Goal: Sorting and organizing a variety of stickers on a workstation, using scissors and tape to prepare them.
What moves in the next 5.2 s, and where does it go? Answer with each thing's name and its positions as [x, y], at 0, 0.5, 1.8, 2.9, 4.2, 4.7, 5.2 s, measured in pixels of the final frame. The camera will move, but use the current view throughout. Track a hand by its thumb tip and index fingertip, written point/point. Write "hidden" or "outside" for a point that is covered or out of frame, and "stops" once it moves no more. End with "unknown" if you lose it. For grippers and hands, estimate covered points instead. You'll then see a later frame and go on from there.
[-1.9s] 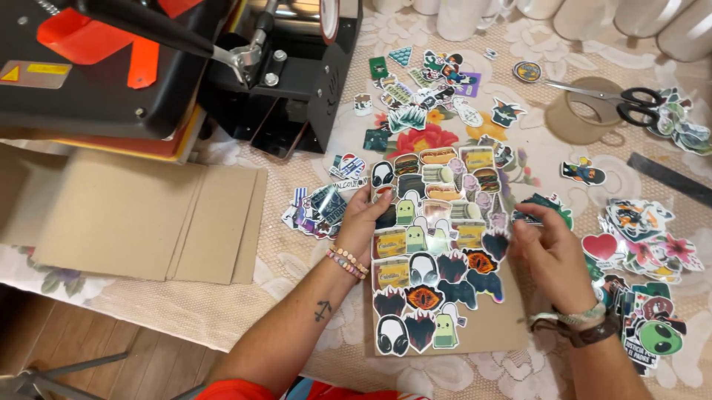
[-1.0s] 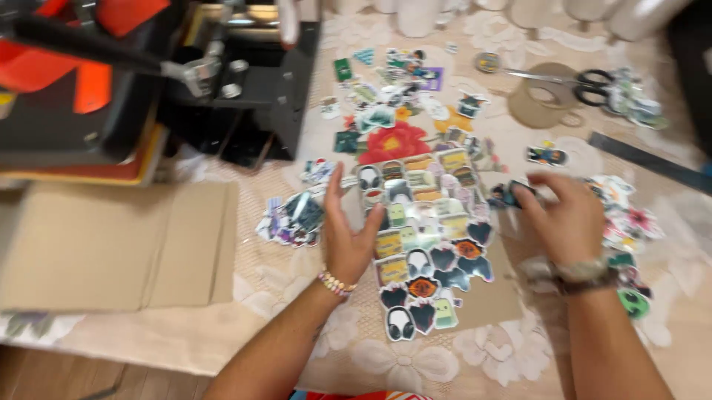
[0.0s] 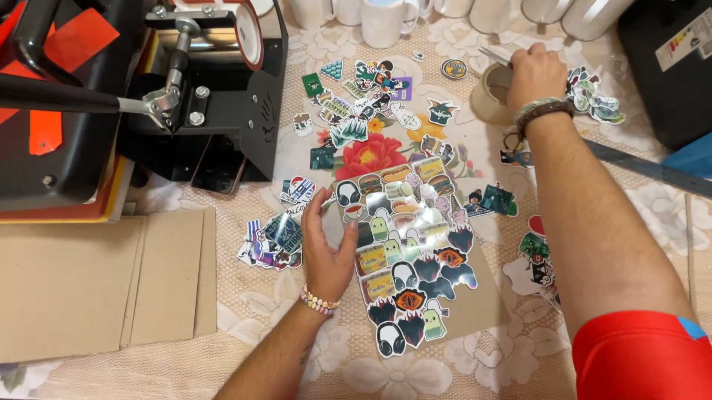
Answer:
black-handled scissors: [514, 67] [496, 78] [602, 354] [620, 390] [521, 346] [600, 352] outside
roll of clear packing tape: [497, 94] [492, 98] [542, 265] [572, 311] [502, 291] [506, 282] [499, 259]
left hand: [351, 222]/[322, 190] [349, 222]/[322, 190] [467, 279]/[482, 247] [471, 294]/[468, 285] [465, 254]/[477, 250] [516, 195]/[525, 196] [493, 196]/[521, 191]
right hand: [526, 80]/[520, 66] [485, 90]/[496, 97] [541, 303]/[514, 286] [551, 327]/[520, 305] [485, 308]/[511, 311] [596, 283]/[556, 269] [421, 398]/outside

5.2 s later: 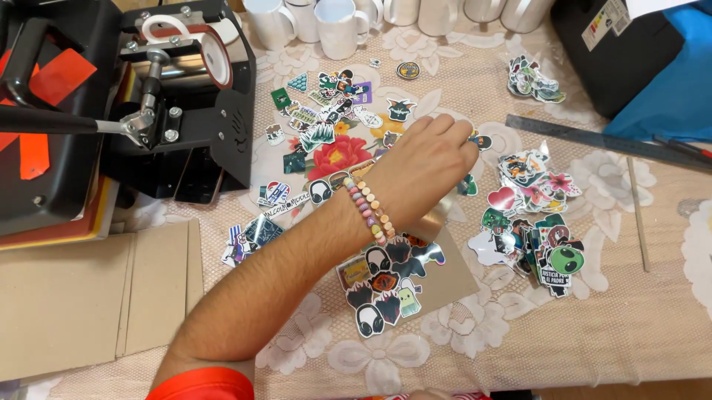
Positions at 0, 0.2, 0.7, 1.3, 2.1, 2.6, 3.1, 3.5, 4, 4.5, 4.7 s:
black-handled scissors: [447, 361] [422, 383] [510, 286] [516, 206] [502, 196] [497, 190] [532, 212] [497, 203] [493, 198] [493, 190] [484, 194]
roll of clear packing tape: [429, 218] [427, 214] [426, 211] [421, 215] [422, 212] [421, 215] [421, 213] [420, 216] [420, 213] [429, 201] [429, 201]
piece of clear tape: hidden hidden hidden hidden hidden hidden hidden hidden hidden [420, 101] [200, 151]
left hand: [440, 174]/[460, 165] [447, 169]/[451, 172] [444, 166]/[439, 174] [453, 169]/[444, 170] [454, 166]/[448, 168] [441, 189]/[483, 143] [430, 168]/[478, 125] [429, 167]/[483, 129] [437, 164]/[481, 128] [402, 151]/[417, 103] [261, 212]/[203, 167]
right hand: [404, 374]/[406, 389] [402, 394]/[409, 393] [530, 317]/[481, 273] [506, 250]/[513, 216] [496, 234]/[498, 203] [509, 216]/[508, 198] [537, 234]/[555, 219] [488, 241]/[513, 217] [487, 236]/[500, 209] [499, 220]/[503, 198] [484, 223]/[503, 205]

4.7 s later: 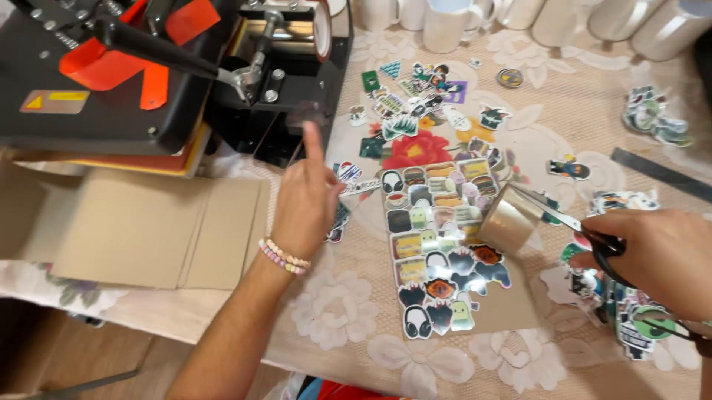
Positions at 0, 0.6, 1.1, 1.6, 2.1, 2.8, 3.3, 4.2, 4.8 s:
black-handled scissors: [578, 227] [575, 232] [576, 231] [577, 235] [580, 232] [553, 230] [530, 251] [525, 254] [524, 257]
roll of clear packing tape: [511, 219] [509, 221] [510, 221] [510, 219] [513, 221] [518, 213] [571, 212] [565, 214] [565, 214]
piece of clear tape: [306, 114] [275, 108] [268, 103] hidden hidden hidden hidden hidden hidden
left hand: [342, 187]/[308, 131] [320, 162]/[275, 113] [318, 156]/[265, 106] [315, 144]/[303, 145] [450, 186]/[436, 154] [527, 208]/[520, 170] [533, 220]/[549, 191] [526, 207]/[532, 185] [530, 200]/[548, 202]
right hand: [570, 257]/[598, 244] [565, 261]/[591, 252] [568, 258]/[586, 244] [567, 257]/[585, 242] [587, 249]/[601, 250] [511, 252]/[541, 236] [546, 252]/[532, 253] [539, 249]/[526, 251] [539, 253]/[526, 251]

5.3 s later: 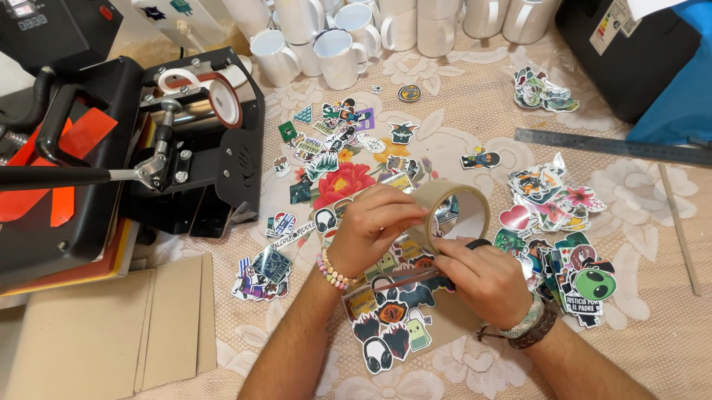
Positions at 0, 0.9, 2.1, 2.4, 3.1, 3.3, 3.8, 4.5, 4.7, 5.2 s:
black-handled scissors: [441, 268] [442, 280] [463, 278] [483, 242] [478, 232] [479, 229] [565, 273] [525, 221] [528, 222] [538, 216]
roll of clear packing tape: [451, 217] [444, 220] [434, 229] [439, 220] [449, 238] [447, 237] [433, 244] [433, 243] [435, 243] [444, 233]
left hand: [416, 217]/[426, 210] [420, 223]/[432, 186] [416, 211]/[416, 216] [434, 245]/[440, 238] [456, 215]/[487, 189] [464, 226]/[459, 219] [461, 204]/[450, 206] [463, 198]/[456, 201] [461, 198]/[457, 198] [343, 177]/[343, 177]
right hand: [445, 258]/[438, 261] [449, 266]/[440, 265] [438, 269]/[443, 263] [446, 255]/[472, 241] [446, 244]/[472, 231] [448, 242]/[472, 228] [535, 300]/[531, 257] [532, 271]/[524, 227] [530, 268]/[528, 231] [547, 255]/[536, 214]

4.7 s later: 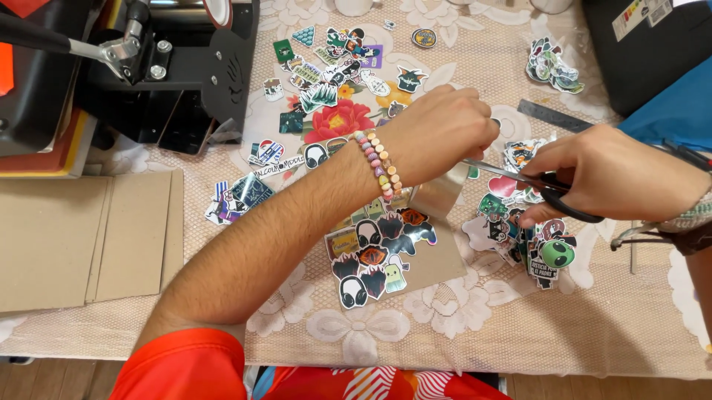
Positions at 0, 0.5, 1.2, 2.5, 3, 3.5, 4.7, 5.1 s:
black-handled scissors: [532, 182] [536, 181] [540, 173] [523, 161] [531, 153] [552, 186] [534, 173] [534, 174]
roll of clear packing tape: [438, 190] [441, 184] [448, 179] [438, 182] [444, 182] [448, 183] stops
piece of clear tape: hidden [386, 86] [226, 118] [220, 125] stops
left hand: [475, 149]/[471, 147] [368, 99]/[371, 98] [223, 118]/[200, 33] [448, 178]/[457, 141] [471, 156]/[469, 146] [480, 153]/[473, 151] [483, 153]/[477, 149] [484, 151]/[478, 149]
right hand: [524, 225]/[528, 192] [535, 217]/[534, 179] [535, 212]/[532, 181] [528, 185]/[529, 162] [548, 148]/[563, 162] [545, 232]/[557, 185] [522, 214]/[527, 181] [524, 211]/[539, 187]

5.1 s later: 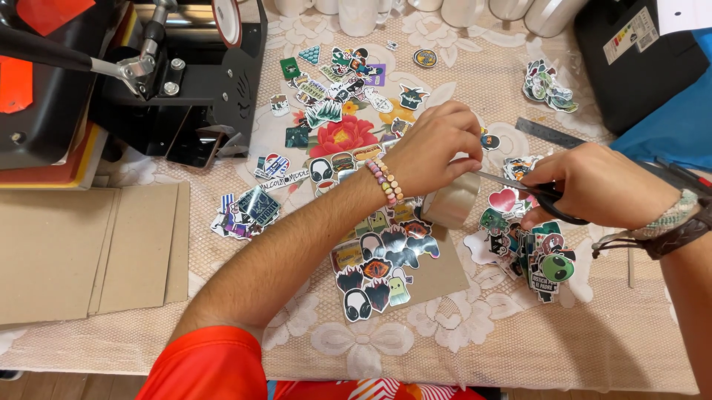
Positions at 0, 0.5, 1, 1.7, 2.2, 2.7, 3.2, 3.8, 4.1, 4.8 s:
black-handled scissors: [532, 190] [532, 185] [534, 185] [521, 176] [520, 164] [530, 186] [489, 195] [465, 178] [458, 183] [505, 217]
roll of clear packing tape: [451, 200] [456, 194] [461, 190] [453, 187] [454, 191] [457, 188] [452, 175] [422, 175] [420, 189] [395, 209]
piece of clear tape: hidden [236, 117] [221, 118] [211, 110] stops
left hand: [483, 168]/[478, 165] [246, 115]/[235, 121] [233, 113]/[218, 120] [385, 142]/[370, 105] [474, 168]/[474, 156] [477, 165]/[472, 162] [479, 141]/[472, 139] [450, 118]/[438, 120] [469, 152]/[445, 146] [439, 170]/[429, 168]
right hand: [522, 226]/[536, 203] [528, 219]/[530, 184] [529, 218]/[529, 181] [527, 196]/[525, 174] [543, 163]/[536, 168] [480, 213]/[511, 196] [443, 205]/[492, 182] [425, 183]/[452, 164] [426, 179]/[454, 161] [496, 271]/[511, 229]

